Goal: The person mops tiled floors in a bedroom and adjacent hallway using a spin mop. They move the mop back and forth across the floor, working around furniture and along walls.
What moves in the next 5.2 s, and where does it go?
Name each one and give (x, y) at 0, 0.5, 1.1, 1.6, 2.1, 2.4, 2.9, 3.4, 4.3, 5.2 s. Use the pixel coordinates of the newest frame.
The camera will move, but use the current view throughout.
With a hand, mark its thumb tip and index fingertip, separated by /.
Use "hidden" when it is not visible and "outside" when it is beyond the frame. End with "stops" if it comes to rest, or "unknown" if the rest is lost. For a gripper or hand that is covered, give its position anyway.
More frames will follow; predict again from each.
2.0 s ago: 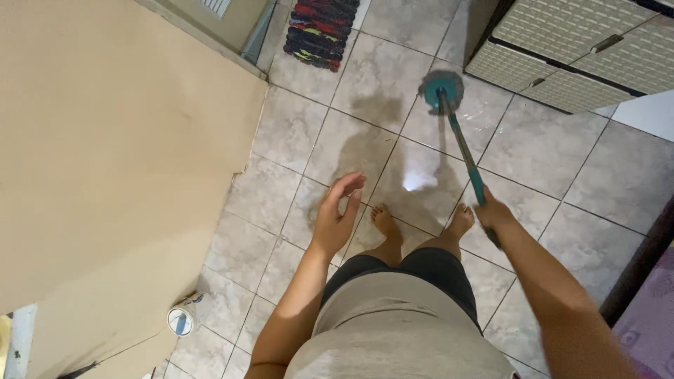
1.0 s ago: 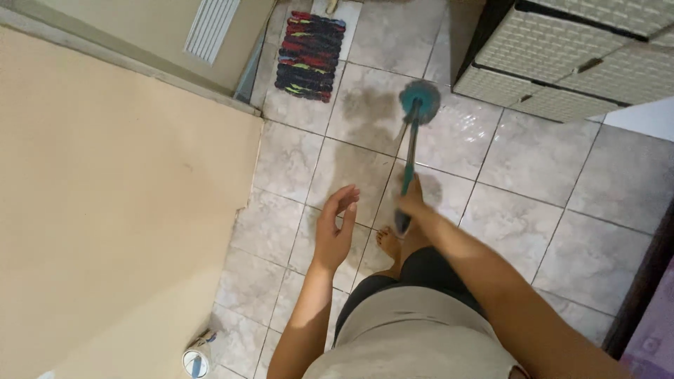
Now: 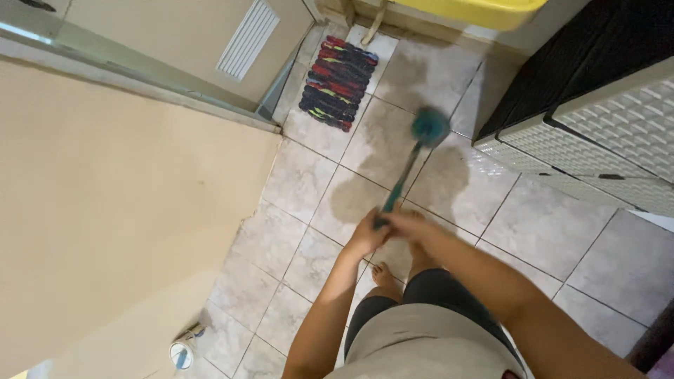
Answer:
teal spin mop: (411, 161) (374, 183) (400, 110) (323, 215) (362, 112) (364, 92) (311, 186) (246, 299) (235, 215) (193, 263)
left hand: (394, 226)/(388, 219) (342, 254)/(340, 243) (370, 169)/(372, 156) (286, 290)/(286, 274) (342, 169)/(346, 163) (348, 144)/(348, 136) (278, 243)/(285, 233) (217, 367)/(216, 351) (217, 255)/(225, 251) (165, 292)/(175, 282)
right hand: (380, 212)/(380, 215) (469, 143)/(465, 132) (516, 139)/(534, 108) (444, 136)/(454, 110) (455, 153)/(469, 128) (464, 199)/(479, 180) (420, 251)/(432, 233) (408, 352)/(419, 339) outside outside

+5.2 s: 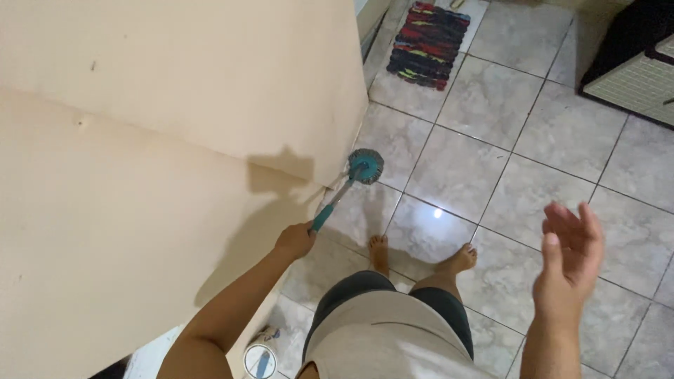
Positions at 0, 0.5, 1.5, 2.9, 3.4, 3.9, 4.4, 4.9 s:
teal spin mop: (341, 193) (346, 203) (343, 182) (380, 155) (372, 193) (423, 139) (379, 231) (469, 138)
left hand: (313, 228)/(314, 221) (324, 244)/(318, 236) (303, 202)/(318, 198) (351, 216)/(353, 206) (335, 247)/(335, 226) (403, 183)/(402, 170) (333, 293)/(336, 272) (445, 183)/(441, 174)
right hand: (553, 233)/(583, 207) (572, 252)/(600, 229) (542, 217)/(562, 193) (554, 219)/(576, 195) (565, 234)/(590, 211) (609, 254)/(638, 232) (624, 234)/(651, 210) outside

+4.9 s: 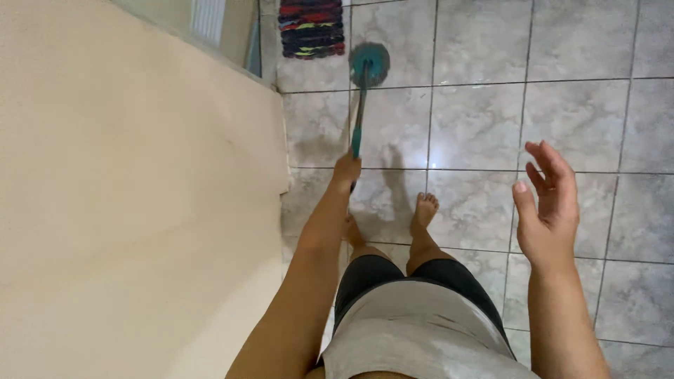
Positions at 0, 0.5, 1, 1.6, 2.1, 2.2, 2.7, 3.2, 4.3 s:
teal spin mop: (361, 107) (372, 156) (376, 201) (413, 127) (408, 253) (411, 256) (440, 174) (459, 145) (513, 122)
left hand: (357, 160)/(354, 150) (362, 226)/(357, 205) (357, 271)/(354, 252) (410, 181)/(403, 168) (388, 324)/(385, 302) (389, 328)/(386, 306) (427, 225)/(425, 217) (451, 207)/(444, 192) (503, 176)/(498, 168)
right hand: (523, 183)/(544, 148) (584, 153)/(613, 108) (591, 152)/(619, 110) (622, 224)/(664, 190) (611, 288)/(646, 258) (619, 292)/(655, 261) outside outside outside

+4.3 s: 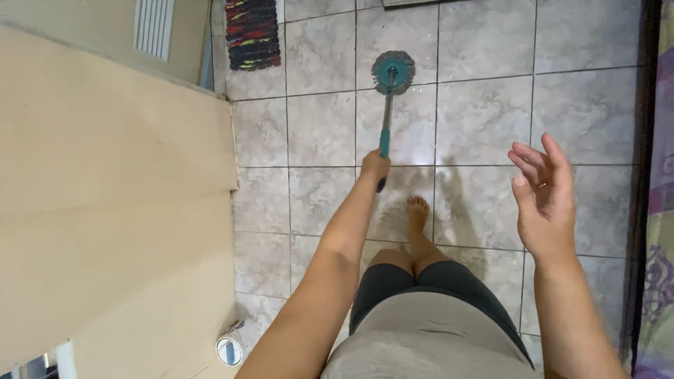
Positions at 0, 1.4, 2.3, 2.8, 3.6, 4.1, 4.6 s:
teal spin mop: (388, 113) (434, 110) (463, 134) (504, 136) (515, 152) (554, 110) (572, 241)
left hand: (382, 161)/(383, 155) (441, 158)/(427, 147) (455, 195)/(446, 180) (514, 198)/(497, 188) (482, 216)/(480, 205) (461, 199)/(468, 191) (534, 174)/(541, 168)
right hand: (520, 178)/(544, 140) outside outside (580, 217)/(575, 207) (497, 225)/(501, 217) (563, 178)/(565, 162) (591, 344)/(596, 316)

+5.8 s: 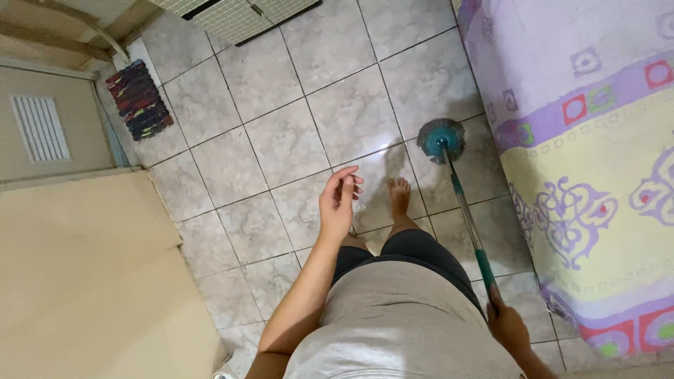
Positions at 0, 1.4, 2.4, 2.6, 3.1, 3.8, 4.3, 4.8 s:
teal spin mop: (463, 207) (497, 258) (490, 187) (498, 242) (469, 247) (443, 246) (407, 252) (379, 237)
left hand: (348, 178)/(356, 170) (365, 292)/(370, 280) (432, 337)/(436, 325) (431, 336)/(433, 323) (424, 346)/(426, 333) outside outside outside
right hand: (488, 303)/(493, 279) (518, 344)/(521, 328) (508, 257)/(508, 233) (552, 333)/(542, 303) (525, 317)/(517, 290) (492, 308)/(482, 285) (443, 306)/(445, 284) (417, 287)/(417, 264)

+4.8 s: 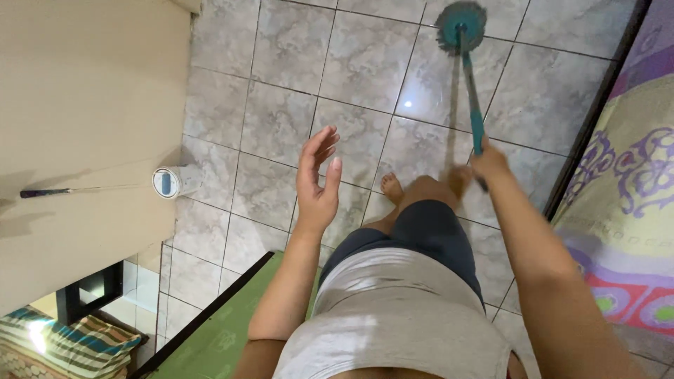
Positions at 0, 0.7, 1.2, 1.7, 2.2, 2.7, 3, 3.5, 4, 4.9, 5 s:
teal spin mop: (470, 84) (439, 119) (425, 11) (391, 166) (389, 56) (359, 56) (330, 152) (359, 59) (344, 40) (319, 29) (315, 9)
left hand: (337, 160)/(328, 131) (279, 103)/(271, 72) (226, 36)/(219, 1) outside outside outside outside outside outside outside outside
right hand: (470, 159)/(482, 140) (441, 189)/(453, 174) (407, 76)/(426, 65) (381, 258)/(397, 236) (372, 132)/(391, 120) (333, 138)/(354, 124) (300, 236)/(321, 220) (348, 130)/(365, 117) (332, 115)/(349, 102) (320, 101)/(335, 87) (313, 73)/(328, 60)

